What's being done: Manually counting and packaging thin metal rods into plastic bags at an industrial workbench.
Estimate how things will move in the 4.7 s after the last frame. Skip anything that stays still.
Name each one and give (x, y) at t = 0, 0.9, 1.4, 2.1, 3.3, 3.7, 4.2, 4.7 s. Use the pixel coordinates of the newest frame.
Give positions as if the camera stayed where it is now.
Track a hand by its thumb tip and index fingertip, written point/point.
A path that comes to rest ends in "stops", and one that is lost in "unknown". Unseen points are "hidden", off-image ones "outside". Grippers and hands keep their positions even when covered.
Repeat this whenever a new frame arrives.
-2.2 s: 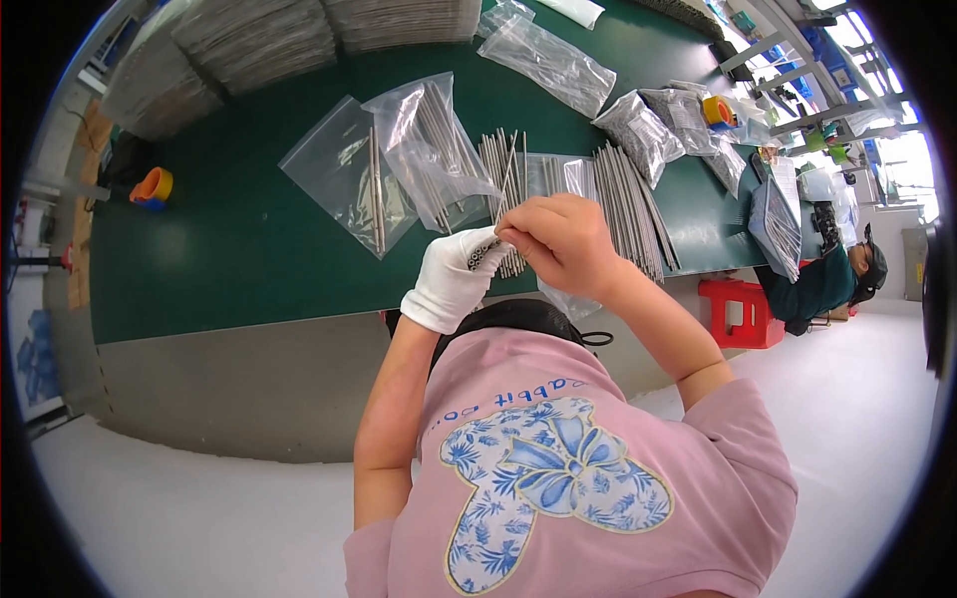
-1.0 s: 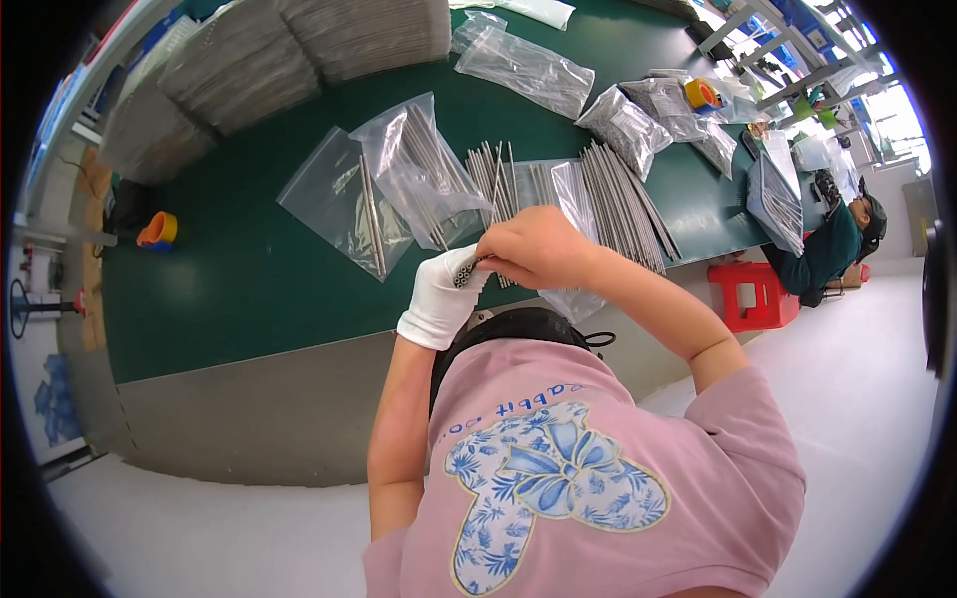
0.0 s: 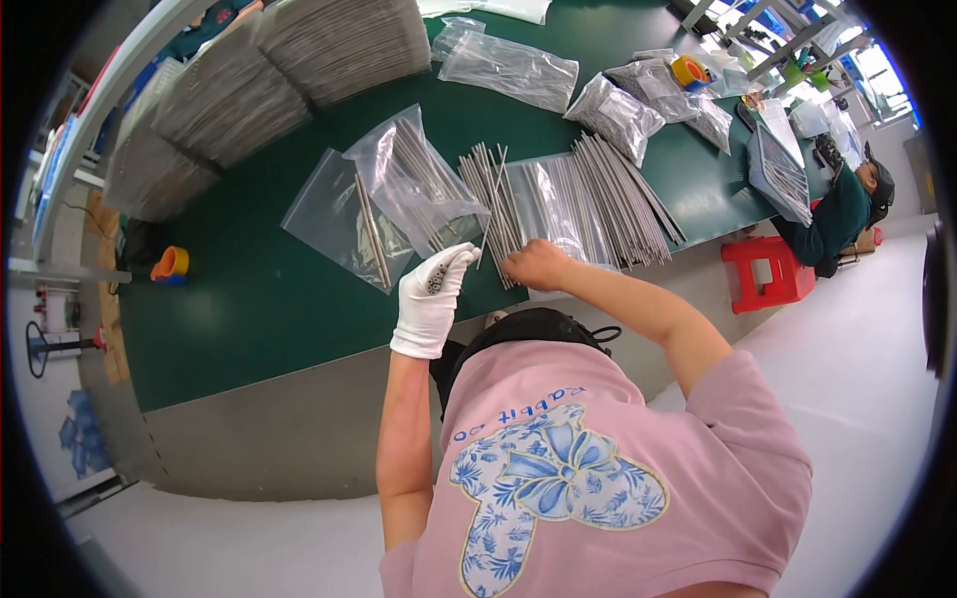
right hand: (516, 274)/(515, 269) (479, 230)/(471, 227) (461, 257)/(455, 252) (458, 260)/(450, 256) (672, 225)/(673, 224) (628, 204)/(628, 197) (453, 261)/(451, 256) (458, 263)/(454, 256)

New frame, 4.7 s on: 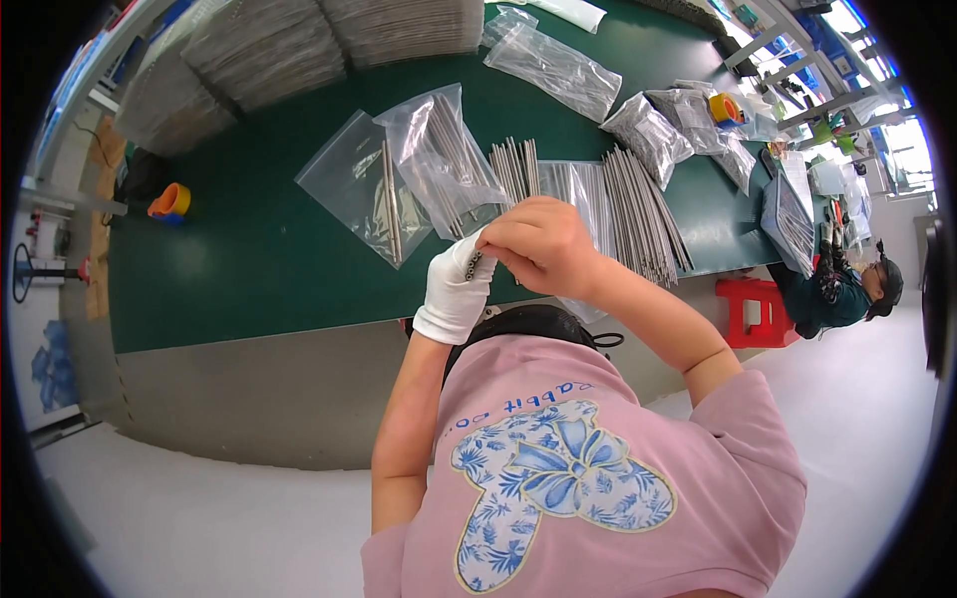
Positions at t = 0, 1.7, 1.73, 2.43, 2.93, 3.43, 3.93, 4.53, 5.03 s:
bundle of thin metal rods: (473, 266) (456, 262) (457, 262) (468, 264) (476, 261) (482, 259) (482, 255) (472, 265) (457, 254)
thin metal rod: hidden hidden hidden hidden hidden hidden hidden (479, 260) (648, 128)
left hand: (495, 252)/(493, 231) (461, 233)/(464, 213) (461, 234)/(464, 214) (489, 248)/(488, 237) (495, 248)/(497, 224) (499, 249)/(501, 223) (501, 245)/(503, 223) (492, 255)/(495, 245) (480, 233)/(482, 228)
right hand: (490, 251)/(488, 242) (658, 253)/(658, 255) (654, 252)/(654, 255) (484, 243)/(487, 237) (491, 246)/(489, 240) (490, 247)/(489, 240) (491, 238)/(496, 233) (499, 254)/(506, 247) (716, 86)/(711, 81)

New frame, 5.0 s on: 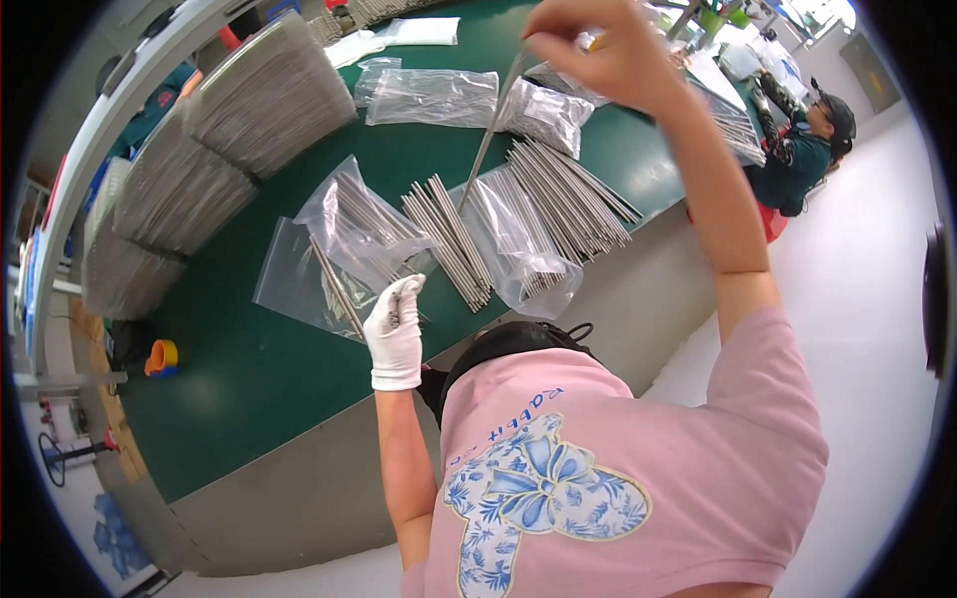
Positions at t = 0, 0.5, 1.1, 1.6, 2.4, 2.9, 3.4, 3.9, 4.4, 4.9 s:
bundle of thin metal rods: (401, 314) (399, 323) (402, 323) (419, 321) (423, 311) (425, 304) (426, 302) (426, 306) (427, 308) (420, 295)
thin metal rod: (490, 127) (571, 172) hidden hidden hidden hidden hidden hidden hidden hidden
left hand: (412, 287)/(413, 281) (393, 295)/(409, 304) (414, 294)/(417, 288) (424, 302)/(421, 287) (426, 304)/(426, 292) (431, 295)/(428, 296) (434, 294)/(426, 296) (430, 292)/(426, 296) (430, 292)/(427, 296) (430, 282)/(426, 282)
right hand: (534, 46)/(527, 44) (608, 199)/(611, 200) (458, 251)/(449, 249) (403, 319)/(398, 317) (410, 326)/(401, 324) (414, 315)/(407, 315) (408, 311)/(406, 307) (409, 311)/(405, 310) (418, 300)/(402, 302) (416, 282)/(399, 275)

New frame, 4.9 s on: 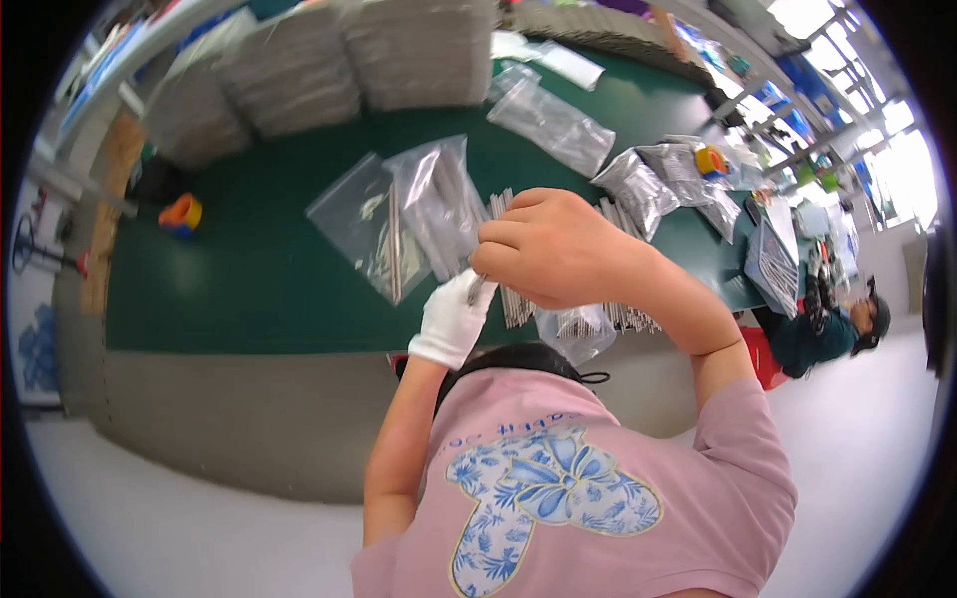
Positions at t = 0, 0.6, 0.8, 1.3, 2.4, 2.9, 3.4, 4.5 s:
bundle of thin metal rods: (474, 292) (454, 302) (449, 305) (440, 310) (469, 313) (486, 318) (479, 310) (479, 297)
thin metal rod: (478, 284) (655, 195) (650, 224) (612, 256) hidden hidden hidden hidden
left hand: (490, 285)/(484, 283) (464, 269)/(474, 286) (452, 268)/(461, 295) (439, 273)/(451, 285) (483, 299)/(478, 301) (505, 311)/(503, 307) (502, 302)/(504, 300) (495, 292)/(491, 297)
right hand: (508, 277)/(502, 264) (672, 186)/(679, 185) (664, 233)/(669, 234) (613, 296)/(616, 295) (467, 297)/(482, 291) (488, 310)/(494, 307) (503, 298)/(495, 296) (484, 286)/(484, 284)

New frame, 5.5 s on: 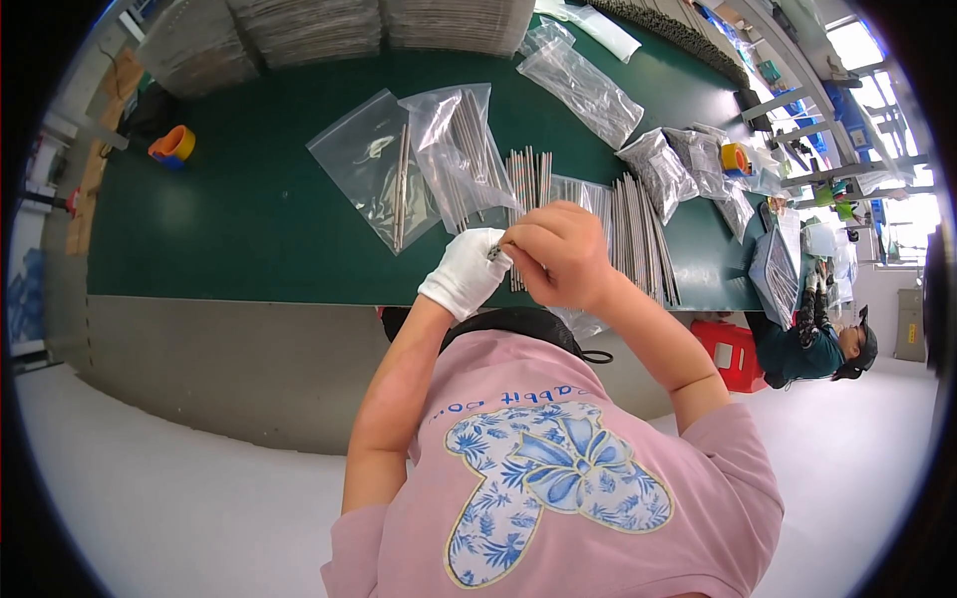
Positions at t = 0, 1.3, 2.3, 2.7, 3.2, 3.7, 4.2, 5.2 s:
bundle of thin metal rods: (495, 253) (497, 257) (501, 254) (500, 251) (493, 247) (463, 236) (464, 242) hidden
thin metal rod: hidden hidden (515, 253) (546, 245) (528, 240) (522, 239) (715, 224) (637, 258)
left hand: (522, 246)/(508, 255) (512, 260)/(516, 259) (524, 241)/(514, 254) (525, 230)/(509, 257) (516, 233)/(507, 247) (482, 229)/(492, 229) (482, 209)/(472, 237) (498, 244)/(505, 243)
right hand: (511, 246)/(514, 243) (510, 260)/(510, 257) (534, 249)/(533, 246) (578, 213)/(568, 205) (548, 234)/(547, 232) (526, 254)/(521, 238) (750, 231)/(754, 226) (639, 313)/(638, 308)

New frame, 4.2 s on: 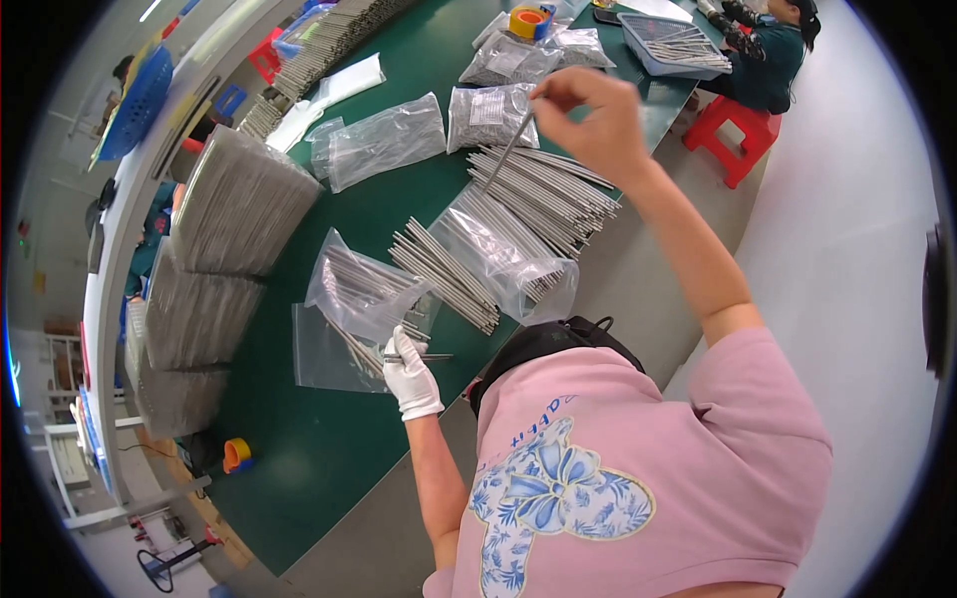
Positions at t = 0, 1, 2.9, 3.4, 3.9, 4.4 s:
thick bundle of metal rods: (504, 250) (504, 250) (509, 245) (377, 275) (402, 382) (414, 369)
thin metal rod: (507, 151) (561, 187) hidden hidden hidden hidden
left hand: (398, 329)/(417, 346) (457, 309)/(461, 302) (522, 256)/(530, 251) (294, 283)/(280, 289) (402, 377)/(392, 381) (423, 352)/(413, 355)
right hand: (539, 107)/(537, 98) (611, 220)/(608, 216) (683, 332)/(680, 329) (630, 277)/(624, 274) (602, 272)/(594, 268) (461, 344)/(446, 337)

